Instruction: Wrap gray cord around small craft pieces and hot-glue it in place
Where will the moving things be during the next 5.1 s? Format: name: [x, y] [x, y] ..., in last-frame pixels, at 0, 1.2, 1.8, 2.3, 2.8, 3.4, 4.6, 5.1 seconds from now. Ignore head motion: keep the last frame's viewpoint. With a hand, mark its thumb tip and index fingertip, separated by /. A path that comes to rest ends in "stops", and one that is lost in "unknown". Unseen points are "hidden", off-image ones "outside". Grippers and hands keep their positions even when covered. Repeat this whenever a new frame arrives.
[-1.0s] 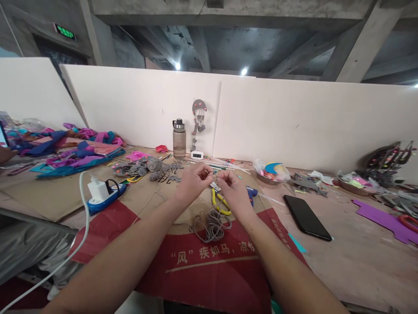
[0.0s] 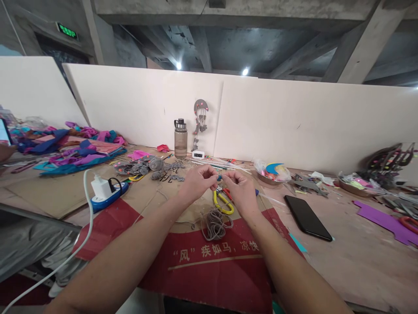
blue hot glue gun: [256, 193] [256, 193] [256, 193] [249, 177] [243, 163] [229, 169] stops
small teal craft piece: [219, 177] [210, 170] [168, 151] [192, 154] [201, 160] stops
left hand: [219, 177]/[217, 179] [210, 170]/[209, 171] [166, 150]/[164, 152] [192, 153]/[190, 154] [201, 158]/[200, 161] stops
right hand: [223, 175]/[222, 179] [221, 180]/[218, 177] [227, 205]/[228, 206] unknown

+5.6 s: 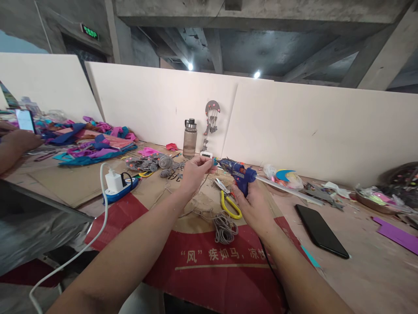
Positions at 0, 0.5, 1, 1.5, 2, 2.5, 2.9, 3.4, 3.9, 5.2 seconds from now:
blue hot glue gun: [240, 174] [240, 174] [240, 173] [241, 174] [240, 174] [240, 174] [239, 174] [239, 174] [260, 191] [267, 201]
small teal craft piece: [215, 162] [216, 163] [215, 162] [215, 162] [215, 163] [215, 163] [215, 163] [213, 161] [217, 166] [226, 175]
right hand: [236, 184]/[235, 177] [234, 185]/[234, 178] [234, 185]/[235, 181] [235, 184]/[235, 179] [234, 185]/[235, 180] [234, 185]/[235, 179] [233, 185]/[233, 180] [233, 185]/[233, 180] [254, 188]/[260, 195] [231, 174]/[229, 176]

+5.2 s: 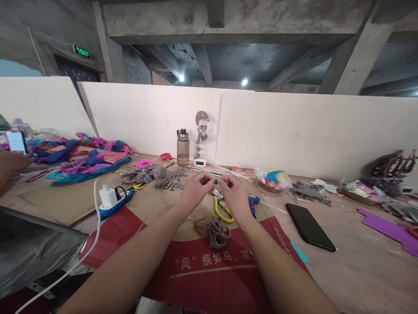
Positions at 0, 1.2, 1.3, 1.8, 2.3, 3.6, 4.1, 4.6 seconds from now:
blue hot glue gun: [252, 202] [252, 202] [252, 202] [252, 202] [252, 202] hidden [240, 170] [224, 177]
small teal craft piece: [216, 181] [215, 183] [216, 183] [218, 183] [217, 187] [191, 161] [196, 164] [202, 169]
left hand: [215, 182]/[215, 183] [217, 180]/[215, 182] [217, 181]/[215, 182] [219, 182]/[218, 183] [220, 186]/[218, 186] [187, 159]/[188, 160] [195, 162]/[195, 164] [202, 167]/[201, 170]

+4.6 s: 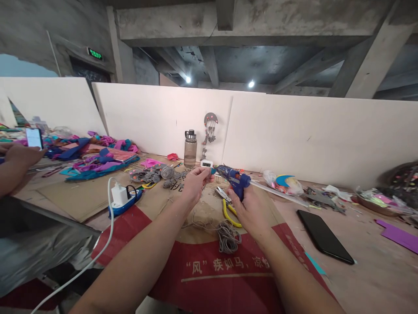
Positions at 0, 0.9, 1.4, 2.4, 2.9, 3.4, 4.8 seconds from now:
blue hot glue gun: [236, 180] [235, 180] [234, 181] [235, 181] [250, 177] [253, 203] [259, 206]
small teal craft piece: [213, 171] [213, 172] [213, 171] [213, 170] [211, 169] [216, 173] [225, 179]
left hand: [213, 169]/[211, 171] [212, 169]/[213, 172] [212, 168]/[212, 171] [212, 168]/[211, 171] [210, 167]/[210, 170] [213, 173]/[216, 172] [223, 178]/[223, 180]
right hand: [231, 190]/[231, 182] [230, 190]/[229, 183] [230, 190]/[230, 181] [229, 191]/[229, 182] [245, 183]/[242, 184] [254, 183]/[256, 187] [226, 180]/[227, 184]

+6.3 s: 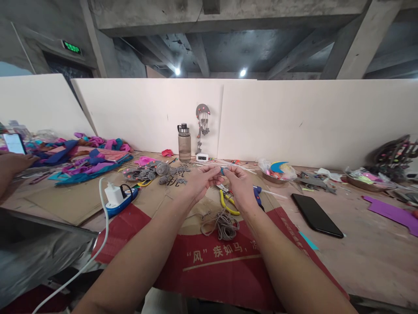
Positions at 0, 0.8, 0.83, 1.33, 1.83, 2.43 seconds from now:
small teal craft piece: [222, 170] [222, 170] [222, 170] [220, 172] [204, 161] [178, 157]
left hand: [222, 169]/[222, 171] [222, 170]/[221, 170] [222, 169]/[221, 171] [220, 170]/[220, 173] [204, 159]/[204, 162] [177, 154]/[177, 157]
right hand: [224, 169]/[225, 172] [224, 169]/[227, 170] [224, 169]/[227, 170] [221, 172]/[222, 173] [218, 174]/[217, 180] [231, 144]/[227, 149]

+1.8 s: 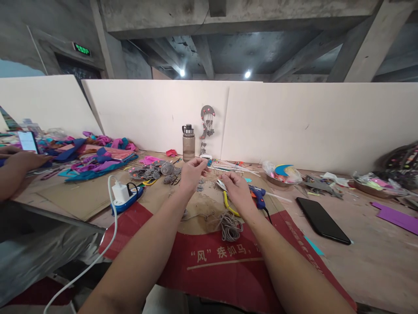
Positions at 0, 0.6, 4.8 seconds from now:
blue hot glue gun: [258, 194] [258, 194] [237, 170]
small teal craft piece: [210, 162] [184, 157] [213, 162]
left hand: [209, 160]/[209, 163] [183, 154]/[182, 157] [212, 161]/[211, 165]
right hand: [224, 175]/[222, 181] [239, 146]/[234, 151] [232, 181]/[232, 179]

